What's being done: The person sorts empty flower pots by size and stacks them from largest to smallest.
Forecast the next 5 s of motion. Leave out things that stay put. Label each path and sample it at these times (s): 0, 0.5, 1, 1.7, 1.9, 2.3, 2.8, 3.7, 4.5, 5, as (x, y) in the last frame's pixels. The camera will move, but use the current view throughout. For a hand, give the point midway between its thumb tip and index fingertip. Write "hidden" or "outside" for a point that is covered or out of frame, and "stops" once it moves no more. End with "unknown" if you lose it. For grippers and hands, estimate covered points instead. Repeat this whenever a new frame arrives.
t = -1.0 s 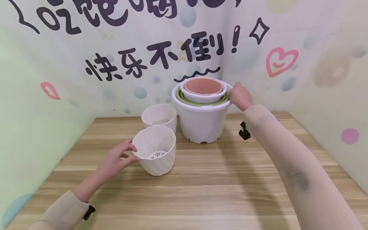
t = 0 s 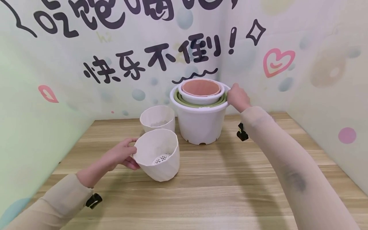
white ribbed flower pot: (158, 155) (163, 114) (176, 74) (195, 66) (197, 68) (202, 77) (204, 80) (203, 83) stops
white ribbed flower pot: (158, 121) (158, 121) (158, 121) (158, 121) (158, 121) (158, 121) (158, 121) (158, 121) (158, 121) (154, 128)
left hand: (137, 145) (141, 107) (153, 69) (173, 59) (176, 61) (184, 76) (190, 79) (166, 69) (140, 115) (142, 121)

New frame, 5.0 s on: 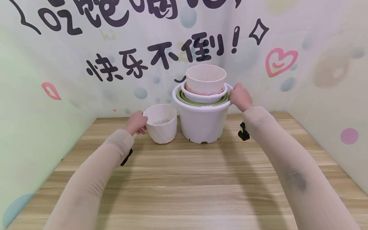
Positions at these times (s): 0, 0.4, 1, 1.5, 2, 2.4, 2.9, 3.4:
white ribbed flower pot: (160, 123) (158, 123) (149, 96) (157, 61) (187, 36) (209, 50) (210, 63) (211, 65)
left hand: (145, 119) (142, 117) (130, 88) (133, 52) (159, 31) (181, 45) (185, 55) (188, 59)

